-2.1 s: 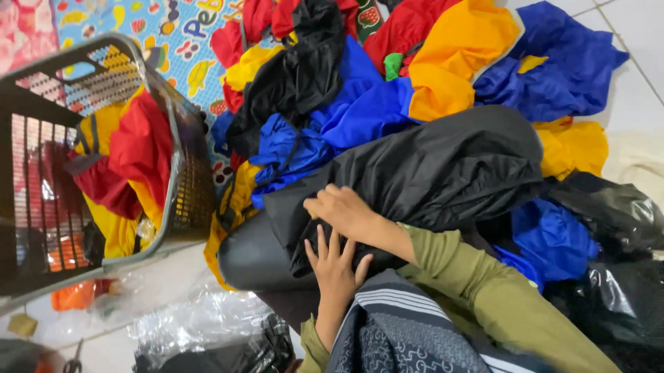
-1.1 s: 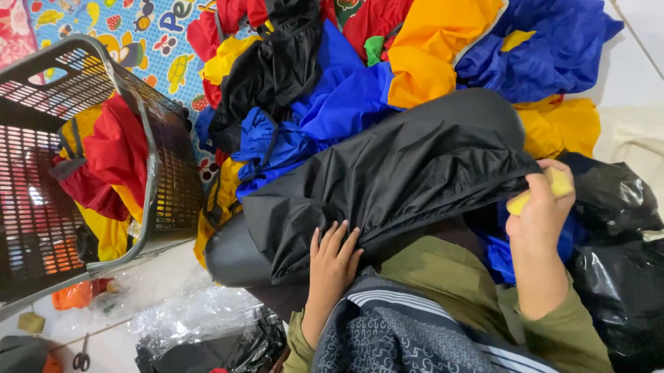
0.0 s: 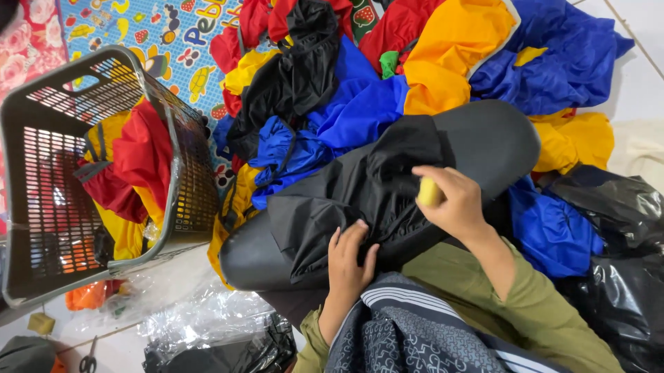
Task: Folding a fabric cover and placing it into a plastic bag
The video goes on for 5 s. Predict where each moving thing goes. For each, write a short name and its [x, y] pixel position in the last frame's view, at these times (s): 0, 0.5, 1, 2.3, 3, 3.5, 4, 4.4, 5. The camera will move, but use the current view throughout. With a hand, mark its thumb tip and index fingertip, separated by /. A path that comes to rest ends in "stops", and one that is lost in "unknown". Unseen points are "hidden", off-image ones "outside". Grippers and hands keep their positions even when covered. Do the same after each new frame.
black fabric cover: [363, 197] [373, 195] [400, 177] [382, 200] [358, 198] [357, 199] [350, 201] [348, 200] [350, 191]
yellow sponge: [428, 192] [507, 203] [487, 184] [510, 223] [396, 216] [393, 211] [390, 207] [383, 168] [327, 214]
left hand: [377, 245]/[368, 227] [366, 236]/[357, 195] [394, 232]/[391, 221] [460, 276]/[453, 219] [389, 229]/[363, 201] [384, 232]/[372, 209] [387, 236]/[390, 216] [406, 250]/[396, 220] [390, 246]/[382, 226]
right hand: [419, 192]/[410, 171] [489, 187]/[501, 179] [498, 179]/[480, 161] [479, 214]/[525, 205] [383, 225]/[376, 213] [388, 147]/[397, 140] [390, 214]/[375, 196] [379, 174]/[378, 157] [326, 224]/[322, 206]

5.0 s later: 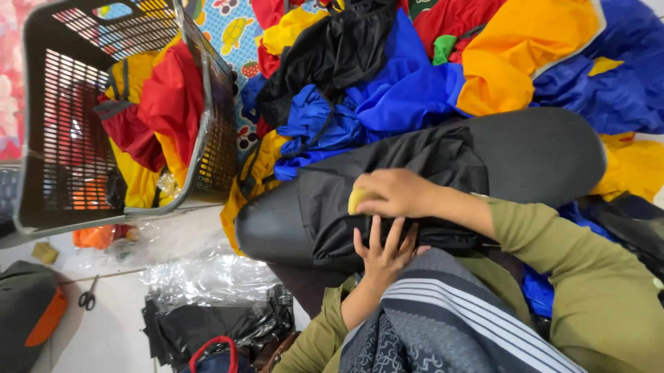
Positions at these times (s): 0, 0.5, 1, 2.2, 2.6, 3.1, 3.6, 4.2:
black fabric cover: [389, 181] [391, 179] [398, 192] [389, 194] [381, 196] [379, 198] [376, 196] [379, 201]
yellow sponge: [359, 200] [325, 210] [444, 128] [398, 231] [398, 220] [424, 121] [405, 197] [434, 145]
left hand: [421, 245]/[416, 224] [420, 243]/[410, 223] [424, 247]/[405, 225] [410, 261]/[407, 254] [399, 253]/[402, 230] [422, 258]/[415, 226] [398, 243]/[410, 230] [388, 253]/[400, 239]
right hand: [357, 210]/[355, 190] [323, 223]/[327, 207] [441, 141]/[450, 114] [383, 241]/[382, 217] [388, 230]/[381, 210] [406, 134]/[414, 121] [392, 211]/[398, 205] [425, 147]/[432, 146]

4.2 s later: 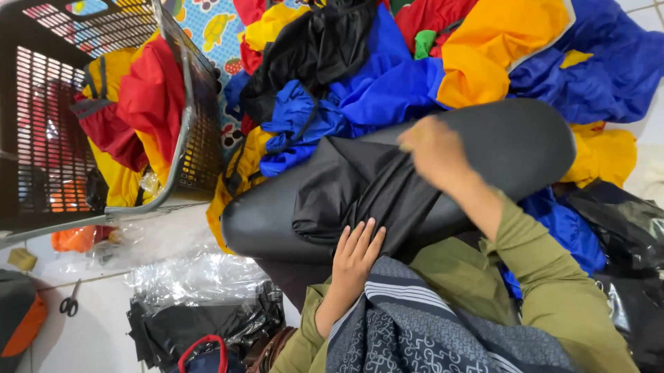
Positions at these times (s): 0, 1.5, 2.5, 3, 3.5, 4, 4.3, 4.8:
black fabric cover: [363, 192] [356, 195] [373, 199] [415, 182] [423, 184] [411, 195] [409, 195] [416, 208]
yellow sponge: [415, 136] hidden [444, 153] [369, 217] [375, 203] [459, 185] [452, 191] [467, 194]
left hand: [373, 242]/[384, 228] [335, 232]/[316, 207] [342, 242]/[301, 201] [394, 247]/[404, 242] [405, 251]/[403, 251] [405, 255]/[411, 250] [414, 266]/[420, 264] [328, 206]/[341, 191]
right hand: [406, 139]/[413, 137] [380, 158]/[382, 145] [433, 158]/[437, 150] [373, 225]/[365, 218] [361, 212]/[358, 214] [452, 200]/[445, 192] [455, 190]/[422, 186] [464, 200]/[458, 203]

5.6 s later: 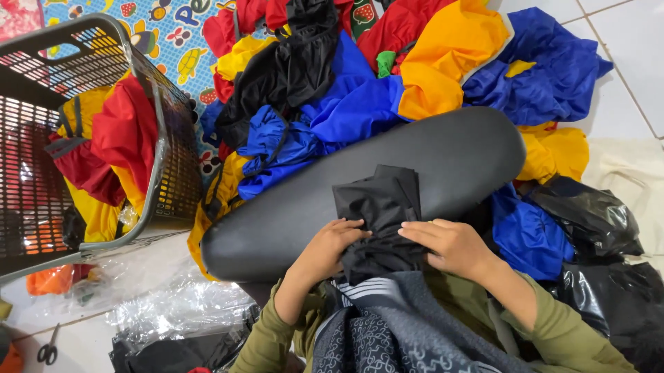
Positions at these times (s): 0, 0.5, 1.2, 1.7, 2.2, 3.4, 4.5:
black fabric cover: [379, 220] [373, 213] [372, 221] [379, 216] [383, 220] [360, 216] [360, 213]
yellow sponge: [417, 207] [398, 195] [373, 181] [397, 187] [417, 183] [329, 216] [397, 196]
left hand: [347, 250]/[367, 240] [366, 234]/[340, 194] [352, 210]/[357, 188] [367, 208]/[354, 193] [361, 218]/[356, 203] [351, 233]/[354, 235] [352, 237]/[356, 228]
right hand: [426, 243]/[403, 232] [399, 216]/[420, 232] [368, 193]/[358, 186] [399, 194]/[404, 197] [412, 184]/[420, 190] [326, 211]/[316, 210] [402, 190]/[399, 192]

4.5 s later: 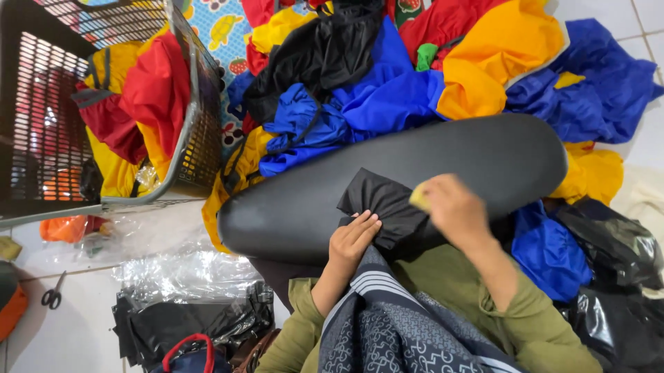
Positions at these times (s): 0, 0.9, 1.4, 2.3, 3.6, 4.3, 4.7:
black fabric cover: [386, 209] [400, 207] [417, 179] [419, 185] [451, 198] [407, 210] [410, 224]
yellow sponge: [421, 197] [494, 179] stops
clear plastic bag: hidden hidden hidden [190, 270] [316, 190] [317, 194] [327, 190]
left hand: [376, 232]/[381, 223] [397, 233]/[391, 224] [292, 213]/[280, 206] [197, 263]/[196, 271] [370, 202]/[372, 203] [375, 205]/[384, 172] [386, 216]/[400, 183]
right hand: [432, 192]/[429, 194] [438, 216]/[430, 189] [431, 186]/[416, 172] [425, 198]/[425, 170] [457, 212]/[506, 187] [420, 210]/[425, 191] [408, 222]/[404, 204]

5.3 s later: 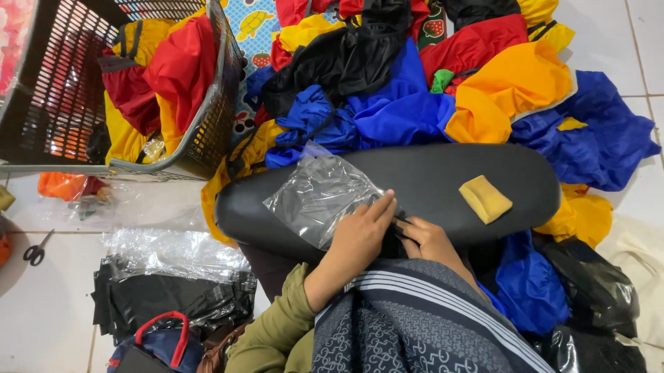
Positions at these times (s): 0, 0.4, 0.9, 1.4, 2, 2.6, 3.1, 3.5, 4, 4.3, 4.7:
black fabric cover: [392, 236] [394, 208] [376, 200] [367, 197] [349, 186] [338, 169] [331, 177] [335, 179] [338, 185] [341, 206] [345, 211]
clear plastic bag: [324, 195] [374, 156] [353, 168] [353, 177] [349, 183] [347, 188] [339, 197] [342, 205] [346, 210] [355, 233] [349, 224]
left hand: [378, 225]/[394, 201] [371, 227]/[315, 201] [372, 206]/[367, 206] [373, 209]/[366, 215] [363, 245]/[349, 233] [360, 256]/[353, 239] [341, 266]/[311, 225] [308, 230]/[306, 199] [309, 217]/[313, 212] [309, 244]/[311, 239] [314, 246]/[314, 251]
right hand: [397, 232]/[391, 233] [423, 213]/[424, 192] [408, 215]/[418, 196] [391, 239]/[373, 229] [378, 228]/[356, 219] [354, 225]/[339, 207] [373, 207]/[362, 182] [374, 220]/[384, 220] [376, 213]/[373, 203] [389, 234]/[381, 226] [397, 242]/[387, 241]

